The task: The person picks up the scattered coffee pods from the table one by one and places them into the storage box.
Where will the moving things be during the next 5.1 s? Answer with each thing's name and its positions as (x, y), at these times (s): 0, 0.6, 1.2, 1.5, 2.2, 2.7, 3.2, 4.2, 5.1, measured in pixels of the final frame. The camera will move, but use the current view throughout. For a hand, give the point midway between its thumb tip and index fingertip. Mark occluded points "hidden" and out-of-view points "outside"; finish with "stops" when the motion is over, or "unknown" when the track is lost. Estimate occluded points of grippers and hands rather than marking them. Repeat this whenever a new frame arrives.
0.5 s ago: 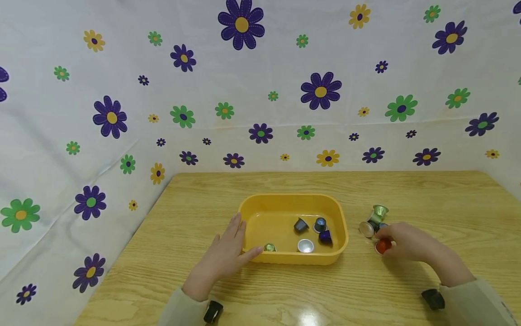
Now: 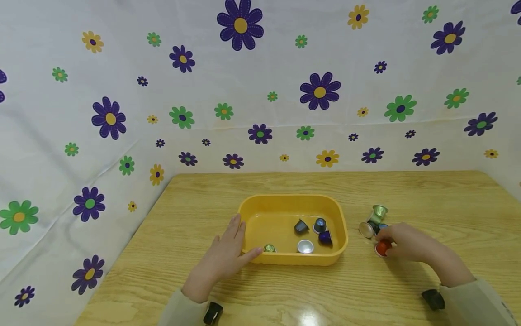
red coffee pod: (383, 247) (378, 243) (373, 234) (370, 229) (372, 216) (373, 214) (369, 214) (324, 218) (286, 221)
right hand: (364, 245) (358, 243) (354, 231) (354, 225) (357, 213) (358, 211) (354, 213) (311, 215) (275, 217)

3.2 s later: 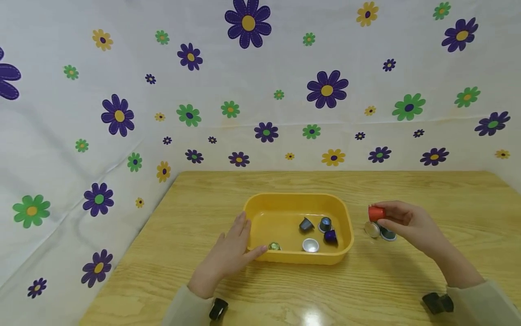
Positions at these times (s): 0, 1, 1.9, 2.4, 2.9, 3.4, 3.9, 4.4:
red coffee pod: (376, 213) (331, 216) (292, 219) (289, 219) (289, 217) (289, 216) (289, 218) (290, 247)
right hand: (361, 212) (317, 213) (281, 215) stops

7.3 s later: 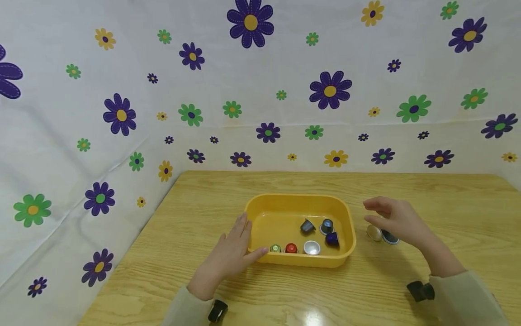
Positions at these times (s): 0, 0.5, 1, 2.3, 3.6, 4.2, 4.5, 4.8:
light blue coffee pod: (391, 237) (391, 237) (391, 237) (391, 237) (390, 236) (385, 223) (384, 217) (382, 212)
right hand: (349, 208) (358, 206) (363, 214) (373, 226) (372, 231) (368, 218) (366, 213) (365, 208)

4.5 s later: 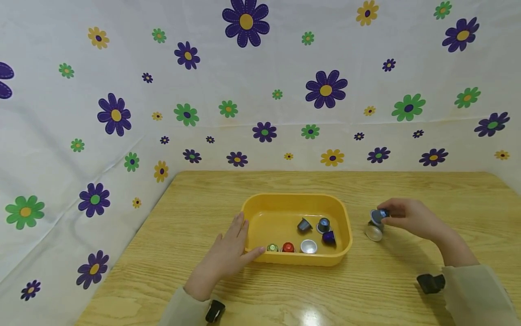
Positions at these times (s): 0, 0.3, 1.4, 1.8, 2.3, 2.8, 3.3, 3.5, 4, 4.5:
light blue coffee pod: (379, 216) (378, 210) (370, 199) (371, 196) (375, 192) (374, 193) (369, 194) (367, 195) (354, 198) (340, 197)
right hand: (362, 212) (361, 207) (355, 197) (355, 194) (358, 190) (358, 190) (353, 191) (351, 192) (339, 196) (326, 195)

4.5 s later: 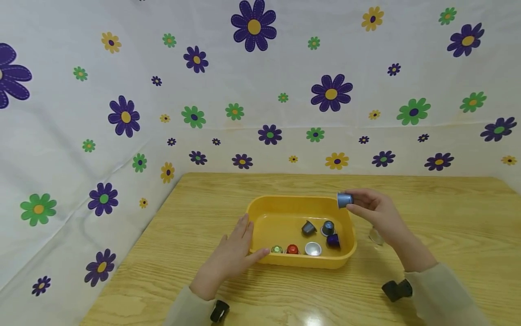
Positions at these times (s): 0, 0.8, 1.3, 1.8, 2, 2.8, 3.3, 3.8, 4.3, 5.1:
light blue coffee pod: (345, 199) (321, 198) (305, 201) (291, 204) (290, 206) (288, 213) (287, 239) stops
right hand: (332, 197) (310, 196) (294, 199) (282, 201) (282, 203) (279, 210) (279, 210) (279, 209) (281, 208) (307, 209)

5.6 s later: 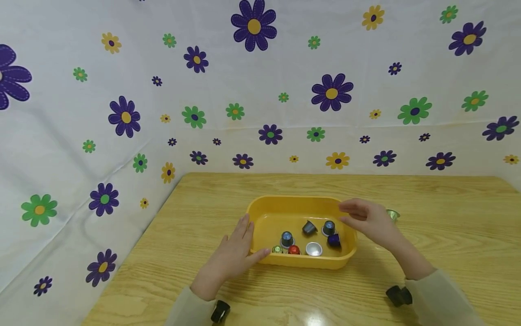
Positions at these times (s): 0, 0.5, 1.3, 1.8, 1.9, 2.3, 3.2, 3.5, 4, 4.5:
right hand: (327, 210) (340, 211) (355, 207) (358, 212) (358, 214) (356, 221) (360, 234) (361, 236) (362, 237) (365, 239)

